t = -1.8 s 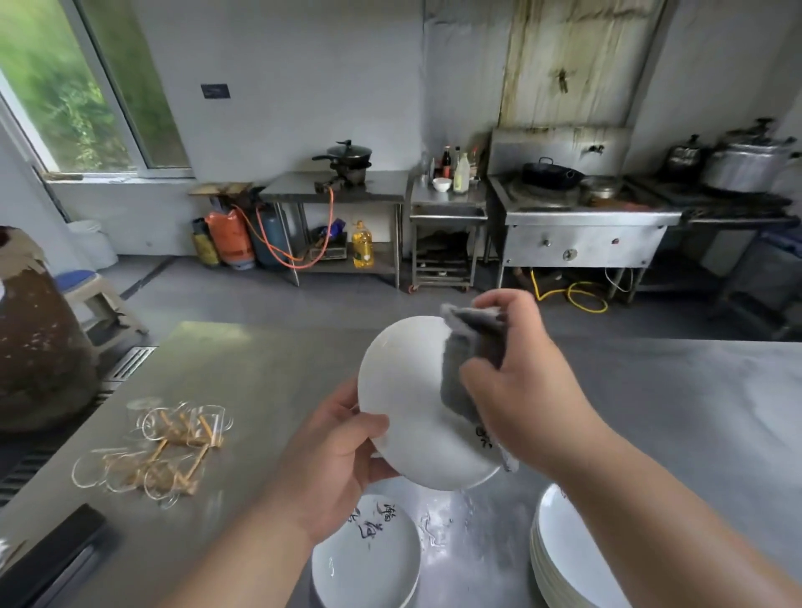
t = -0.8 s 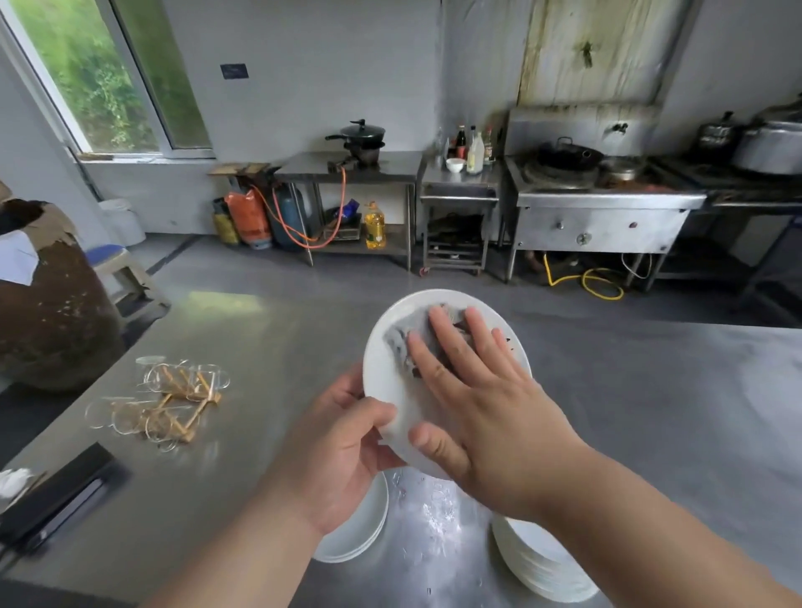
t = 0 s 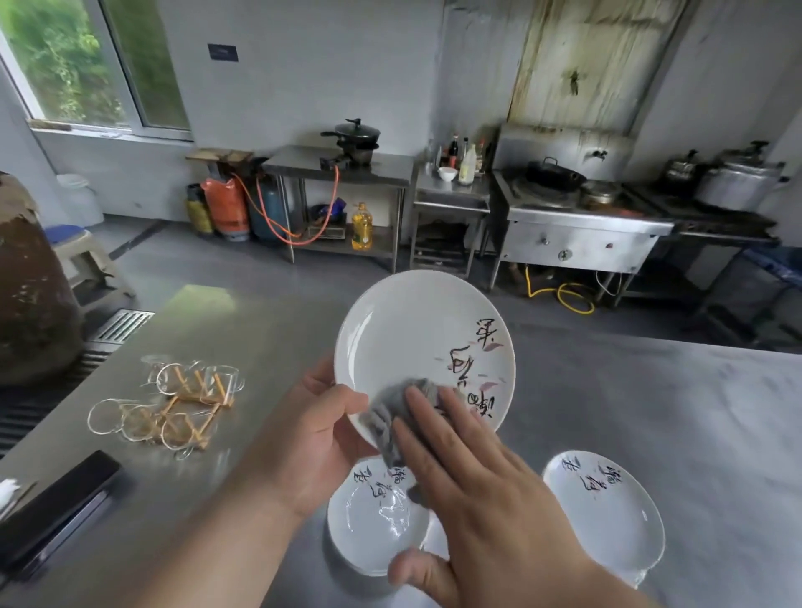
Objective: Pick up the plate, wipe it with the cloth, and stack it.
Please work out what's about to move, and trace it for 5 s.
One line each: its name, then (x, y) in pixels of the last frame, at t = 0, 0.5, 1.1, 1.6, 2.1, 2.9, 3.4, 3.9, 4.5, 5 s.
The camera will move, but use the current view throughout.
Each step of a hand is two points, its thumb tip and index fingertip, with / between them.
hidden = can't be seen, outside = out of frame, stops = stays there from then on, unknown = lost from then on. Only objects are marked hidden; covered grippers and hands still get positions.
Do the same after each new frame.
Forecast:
white plate with calligraphy: (425, 364) (370, 365) (361, 376) (362, 360) (357, 374) (369, 337) (364, 338) (377, 336) (377, 343) (375, 358)
gray cloth: (407, 420) (381, 414) (410, 351) (397, 379) (376, 322) (395, 379) (410, 323) (409, 353) (396, 381) (387, 402)
left hand: (373, 403)/(395, 350) (329, 403)/(344, 348) (318, 409)/(346, 361) (325, 400)/(337, 343) (303, 377)/(340, 346) (343, 376)/(363, 333) (325, 360)/(364, 317) (357, 377)/(379, 328) (351, 375)/(384, 347) (354, 397)/(371, 358)
right hand: (386, 543)/(401, 430) (336, 479)/(395, 410) (365, 410)/(408, 336) (361, 424)/(401, 363) (351, 392)/(369, 303) (364, 397)/(416, 343) (379, 370)/(413, 302) (374, 386)/(415, 331) (364, 427)/(404, 366) (342, 458)/(385, 400)

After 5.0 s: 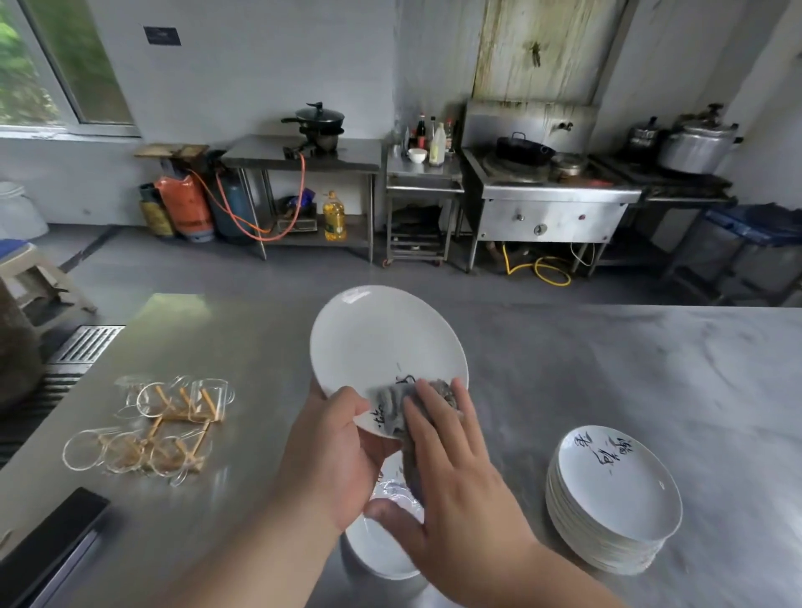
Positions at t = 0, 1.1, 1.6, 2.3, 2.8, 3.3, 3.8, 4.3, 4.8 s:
white plate with calligraphy: (390, 361) (395, 357) (389, 369) (395, 356) (399, 349) (411, 376) (406, 350) (420, 369) (432, 354)
gray cloth: (411, 407) (450, 360) (424, 358) (433, 357) (399, 391) (430, 340) (455, 328) (478, 339) (488, 347)
left hand: (375, 407)/(384, 360) (343, 350)/(377, 329) (353, 347)/(392, 336) (350, 334)/(405, 335) (365, 336)/(415, 354) (386, 344)/(417, 334) (366, 326)/(407, 321) (380, 346)/(416, 339) (411, 352)/(431, 338)
right hand: (372, 477)/(406, 405) (464, 309)/(454, 268) (395, 409)/(429, 319) (406, 415)/(435, 335) (362, 481)/(377, 375) (416, 337)/(420, 283) (447, 323)/(454, 276) (455, 314)/(439, 289) (483, 302)/(477, 272)

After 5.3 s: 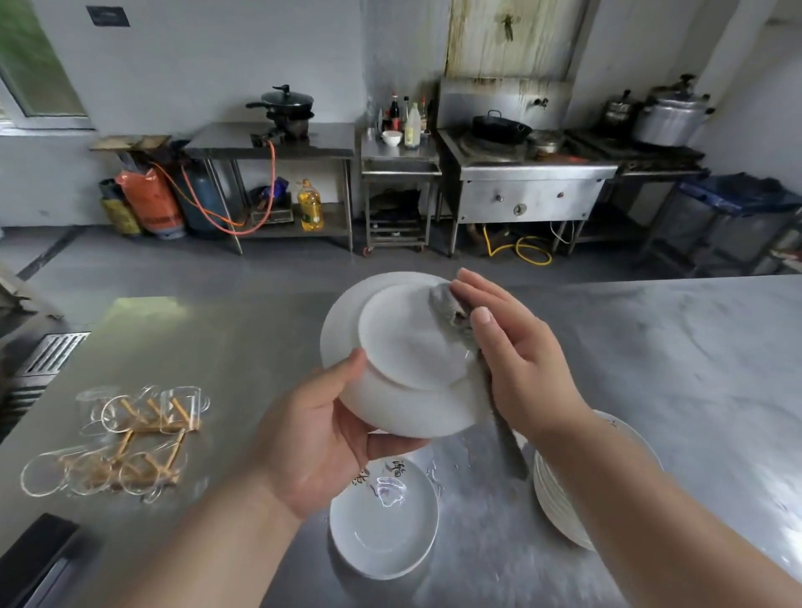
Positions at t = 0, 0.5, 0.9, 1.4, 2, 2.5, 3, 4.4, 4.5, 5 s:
white plate with calligraphy: (407, 355) (406, 341) (421, 325) (435, 355) (586, 376) (644, 453) (634, 419) (611, 463) stops
gray cloth: (474, 345) (474, 345) (478, 355) (476, 386) (649, 404) (763, 516) (723, 434) (550, 434) (512, 445) (439, 492)
left hand: (372, 348)/(410, 338) (392, 364)/(413, 333) (425, 361)/(448, 334) (426, 362)/(468, 368) (590, 390)/(604, 390) (628, 422)/(602, 449) (589, 385)/(574, 437) (411, 493)/(396, 488) (369, 514)/(357, 516) (336, 526)/(326, 530)
right hand: (471, 313)/(452, 286) (463, 334)/(486, 284) (469, 377)/(507, 320) (450, 429)/(495, 369) (680, 371)/(648, 351) (701, 442)/(717, 480) (701, 397)/(697, 420) (538, 444)/(529, 429) (501, 458)/(498, 448) (431, 494)/(433, 487)

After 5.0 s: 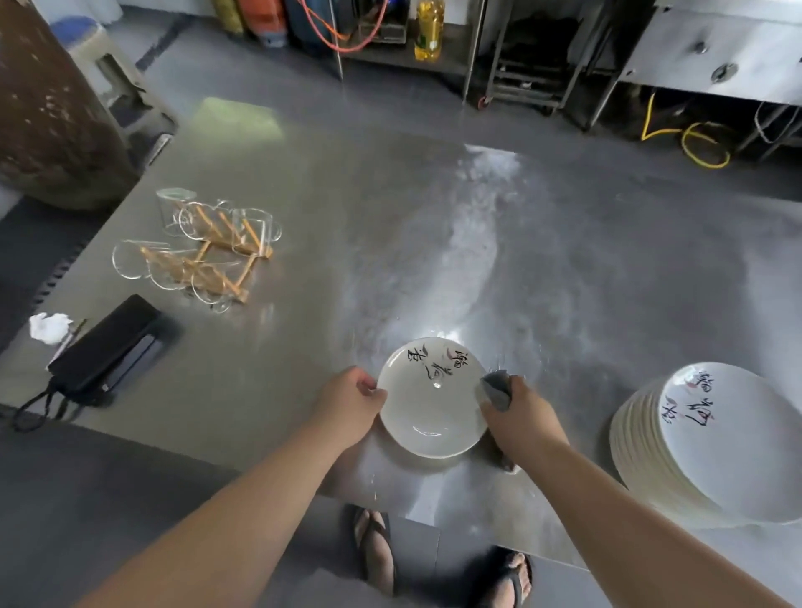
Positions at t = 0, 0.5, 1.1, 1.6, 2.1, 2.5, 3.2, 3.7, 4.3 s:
gray cloth: (497, 399) (511, 412) (704, 287) (776, 370) outside outside outside outside outside
white plate with calligraphy: (434, 396) (432, 369) (533, 333) (767, 402) outside outside outside outside outside
left hand: (382, 392)/(372, 392) (372, 362)/(375, 348) (448, 340)/(453, 263) (665, 422)/(654, 311) (781, 475)/outside outside outside outside outside
right hand: (489, 398)/(492, 391) (503, 399)/(493, 374) (658, 282)/(692, 244) (726, 555)/(690, 366) outside outside outside outside outside

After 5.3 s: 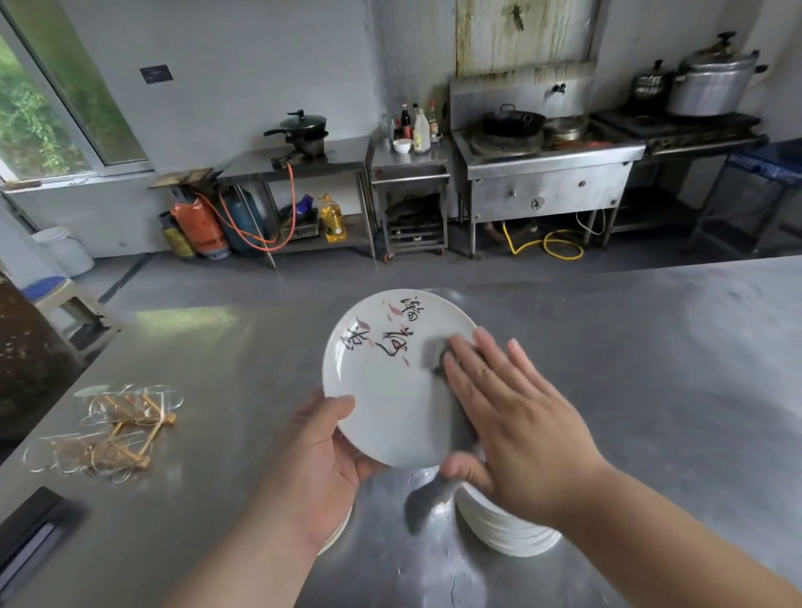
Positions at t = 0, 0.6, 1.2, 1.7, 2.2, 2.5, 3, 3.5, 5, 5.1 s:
gray cloth: (457, 395) (438, 392) (444, 345) (468, 398) (494, 448) (495, 379) (427, 366) (423, 353) (466, 318) (440, 308)
white plate with calligraphy: (406, 379) (411, 363) (419, 377) (413, 383) (423, 399) (422, 400) (409, 373) (418, 393) (409, 378) (409, 388)
left hand: (355, 402)/(370, 366) (367, 387)/(378, 354) (378, 397)/(398, 355) (367, 401)/(383, 377) (365, 393)/(372, 435) (346, 373)/(359, 366) (366, 372)/(378, 336) (373, 391)/(385, 349) (368, 389)/(391, 345) (378, 392)/(402, 345)
right hand: (435, 454)/(452, 362) (419, 467)/(438, 375) (416, 386)/(438, 297) (460, 377)/(477, 324) (496, 383)/(487, 392) (510, 364)/(470, 362) (371, 463)/(379, 364) (374, 467)/(385, 353) (436, 362)/(442, 289) (400, 406)/(403, 308)

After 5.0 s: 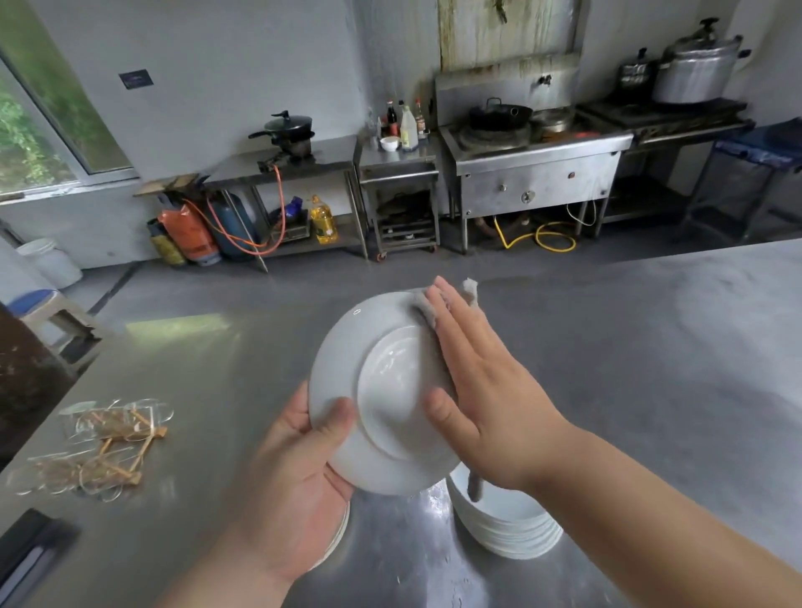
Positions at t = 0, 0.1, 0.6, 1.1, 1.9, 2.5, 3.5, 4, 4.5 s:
gray cloth: (451, 326) (422, 317) (433, 315) (460, 308) (448, 324) (453, 364) (479, 370) (507, 360) (575, 502)
white plate with calligraphy: (393, 391) (394, 401) (387, 395) (384, 358) (382, 383) (387, 362) (436, 333) (433, 349) (492, 433)
left hand: (351, 405)/(374, 356) (361, 407)/(386, 356) (347, 402)/(363, 357) (338, 377)/(355, 337) (327, 377)/(360, 349) (347, 369)/(373, 342) (411, 357)/(425, 328) (399, 339)/(431, 337) (456, 406)/(475, 404)
right hand: (419, 376)/(426, 295) (382, 425)/(386, 317) (401, 379)/(412, 299) (433, 355)/(449, 286) (454, 359)/(444, 299) (422, 412)/(452, 343) (447, 407)/(479, 351) (474, 406)/(490, 345) (575, 422)/(575, 468)

